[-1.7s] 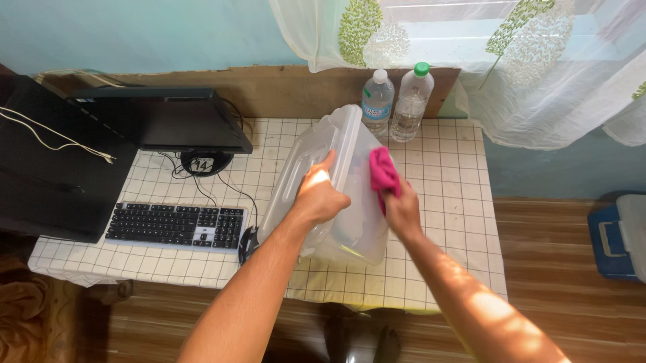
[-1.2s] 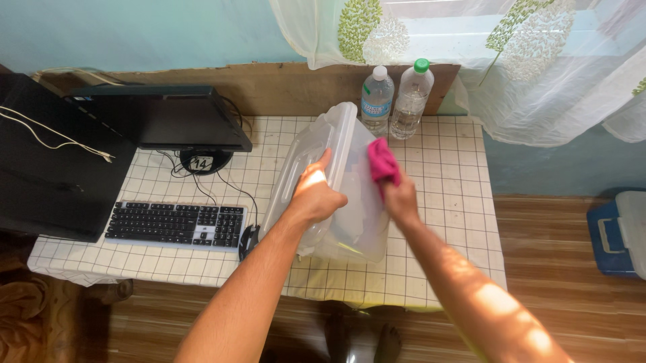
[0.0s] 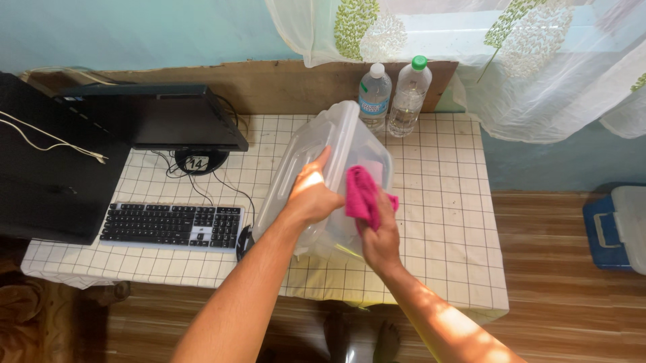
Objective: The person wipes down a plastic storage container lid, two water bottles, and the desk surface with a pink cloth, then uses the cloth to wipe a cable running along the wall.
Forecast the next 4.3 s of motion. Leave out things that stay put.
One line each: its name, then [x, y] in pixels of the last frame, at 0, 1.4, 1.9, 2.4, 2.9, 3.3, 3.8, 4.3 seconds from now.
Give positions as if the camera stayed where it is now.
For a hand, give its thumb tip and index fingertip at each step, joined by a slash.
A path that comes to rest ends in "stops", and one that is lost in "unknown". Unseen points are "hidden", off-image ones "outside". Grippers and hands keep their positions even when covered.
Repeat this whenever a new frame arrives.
clear plastic storage container with lid: [323, 186] [422, 196] [417, 199] [399, 199] [393, 197] [375, 195] [373, 195] [368, 194]
pink cloth: [364, 197] [461, 259] [457, 263] [465, 257] [465, 251] [444, 236] [443, 178] [435, 161]
left hand: [350, 200]/[323, 146] [377, 246]/[444, 233] [460, 248]/[451, 232] [508, 216]/[476, 146] [465, 204]/[444, 136] [428, 188]/[434, 162] [415, 185]/[419, 152] [404, 184]/[409, 151]
right hand: [352, 217]/[356, 187] [482, 238]/[467, 228] [478, 242]/[466, 235] [472, 249]/[459, 241] [463, 247]/[457, 244] [439, 236]/[437, 229] [434, 184]/[439, 172] [431, 155]/[428, 148]

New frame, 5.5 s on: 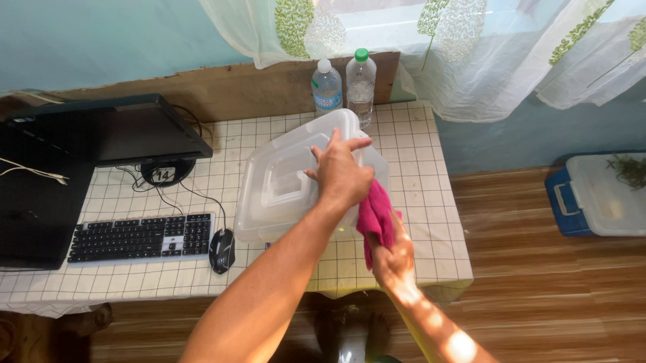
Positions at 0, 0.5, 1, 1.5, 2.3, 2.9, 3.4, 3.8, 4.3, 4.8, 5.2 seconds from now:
clear plastic storage container with lid: [308, 179] [321, 186] [353, 193] [362, 195] [360, 192] [282, 147] [260, 137] [259, 138] [258, 136] [253, 129] [251, 126]
pink cloth: [376, 217] [406, 165] [441, 176] [455, 185] [447, 201] [362, 146] [330, 129] [327, 130] [333, 140] [321, 133] [319, 129]
left hand: [367, 174]/[371, 142] [397, 181]/[399, 148] [373, 183]/[363, 154] [325, 195]/[307, 171] [291, 188]/[275, 183] [217, 146]/[203, 142] [201, 138]/[187, 140] [203, 138]/[189, 139] [210, 156]/[200, 165] [205, 155]/[209, 159] [201, 150]/[205, 156]
right hand: [369, 218]/[375, 196] [400, 169]/[395, 167] [427, 178]/[421, 170] [451, 184]/[450, 176] [454, 186]/[447, 185] [364, 130]/[361, 130] [330, 115]/[327, 120] [328, 115]/[324, 121] [333, 128]/[329, 132] [320, 119]/[318, 122] [317, 115]/[315, 120]

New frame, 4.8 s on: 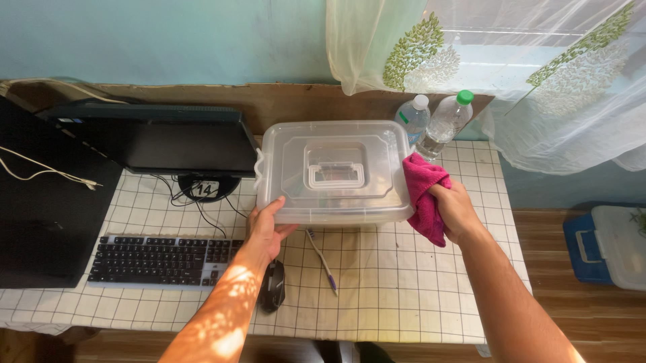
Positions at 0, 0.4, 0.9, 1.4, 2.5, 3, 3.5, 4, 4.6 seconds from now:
clear plastic storage container with lid: [335, 173] [333, 169] [336, 160] [333, 150] stops
pink cloth: [425, 195] [420, 189] [422, 178] [414, 167] [419, 166] [451, 165] [499, 139] [491, 174] [470, 183]
white-capped water bottle with blue label: [412, 120] [412, 120] [412, 120] [412, 120] [412, 120] [412, 120] [412, 120] [427, 119] [427, 127]
left hand: [281, 199]/[277, 197] [279, 193]/[273, 194] [289, 189]/[288, 187] [289, 176]/[287, 175] [293, 176]/[285, 172] [310, 183]/[255, 187] [436, 126]/[419, 94] [452, 127]/[427, 91] [445, 140]/[429, 103]
right hand: [427, 181]/[419, 181] [422, 174]/[414, 177] [424, 162]/[415, 166] [416, 152]/[409, 153] [421, 148]/[413, 151] [455, 145]/[455, 137] [505, 125]/[511, 103] [492, 166]/[491, 157] [479, 176]/[469, 165]

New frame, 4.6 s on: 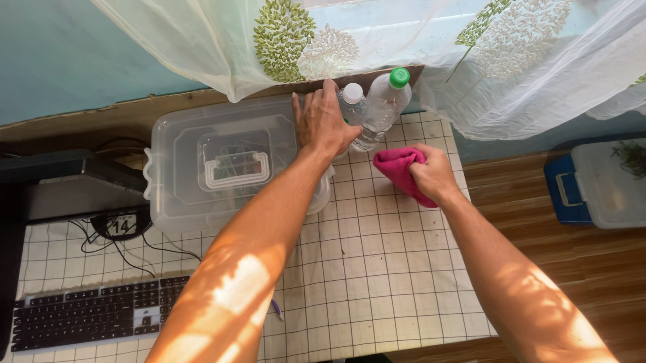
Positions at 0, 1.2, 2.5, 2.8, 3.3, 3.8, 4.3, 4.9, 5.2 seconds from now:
pink cloth: [404, 171] [409, 151] [396, 182] [363, 151] [281, 134] [271, 154] [277, 146] [284, 196] [278, 223]
white-capped water bottle with blue label: [349, 111] [322, 83] [211, 118] [241, 141] [247, 146] [244, 165] [274, 176] [232, 170] [217, 163]
green-capped clear water bottle: [383, 108] [398, 93] [350, 131] stops
left hand: [361, 131]/[335, 88] [342, 88]/[292, 37] [231, 119]/[165, 56] [263, 142]/[209, 87] [261, 154]/[234, 105] [208, 168]/[242, 116] [227, 147]/[268, 125] [182, 135]/[224, 115] [162, 128]/[206, 110]
right hand: [411, 163]/[401, 150] [387, 113]/[412, 83] [374, 152]/[412, 111] [391, 107]/[396, 99] [277, 150]/[290, 116] [276, 138]/[279, 71] [262, 142]/[303, 61] [296, 213]/[293, 159] [285, 258]/[281, 212]

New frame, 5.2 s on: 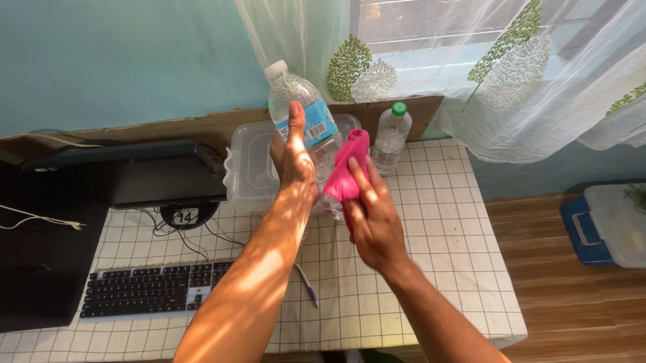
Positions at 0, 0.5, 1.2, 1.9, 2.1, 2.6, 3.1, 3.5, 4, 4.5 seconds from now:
pink cloth: [348, 173] [352, 209] [349, 169] [372, 183] [378, 156] [371, 98] [367, 160] [359, 136] [350, 153] [355, 203]
white-capped water bottle with blue label: [308, 136] [327, 151] [320, 146] [338, 140] [350, 152] [361, 167] [328, 116] [328, 107] [311, 128] [308, 124]
left hand: [289, 105]/[304, 103] [290, 113]/[327, 113] [321, 128]/[316, 127] [317, 117]/[325, 118] [329, 136]/[332, 123] [354, 148]/[355, 130] [309, 110]/[317, 89] [309, 106]/[320, 92] [280, 113]/[297, 104] [264, 118]/[289, 97]
right hand: [349, 201]/[352, 164] [372, 181]/[336, 173] [337, 195]/[345, 150] [388, 167]/[354, 159] [387, 145]/[379, 119] [377, 93]/[372, 59] [374, 164]/[371, 137] [352, 172]/[354, 126] [357, 151]/[347, 122] [380, 171]/[348, 158]

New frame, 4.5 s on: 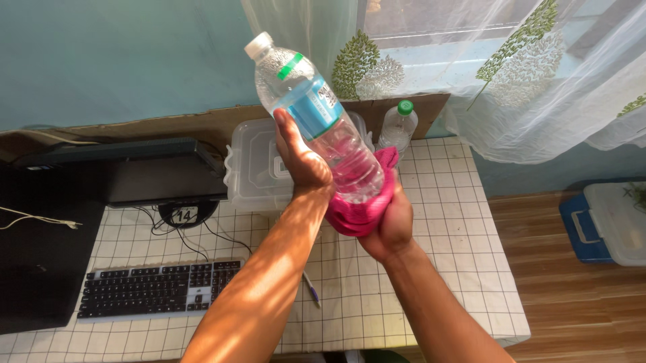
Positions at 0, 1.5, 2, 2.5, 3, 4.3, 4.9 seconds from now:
clear plastic storage container with lid: [287, 166] [287, 166] [287, 166] [287, 166] [287, 166] [287, 166] [298, 155]
pink cloth: [363, 202] [358, 174] [347, 116] [334, 170] [318, 180] [391, 196] [384, 194]
white-capped water bottle with blue label: [316, 119] [295, 114] [316, 121] [284, 113] [238, 104] [235, 112] [243, 112]
left hand: [271, 112]/[296, 90] [265, 123]/[278, 99] [297, 127]/[303, 102] [269, 114]/[274, 102] [238, 108]/[213, 89] [260, 130]/[210, 105] [274, 171]/[228, 164]
right hand: [390, 169]/[356, 154] [363, 178]/[361, 152] [350, 112]/[351, 79] [343, 144]/[330, 150] [282, 149]/[288, 131] [365, 158]/[380, 155] [362, 162]/[373, 165]

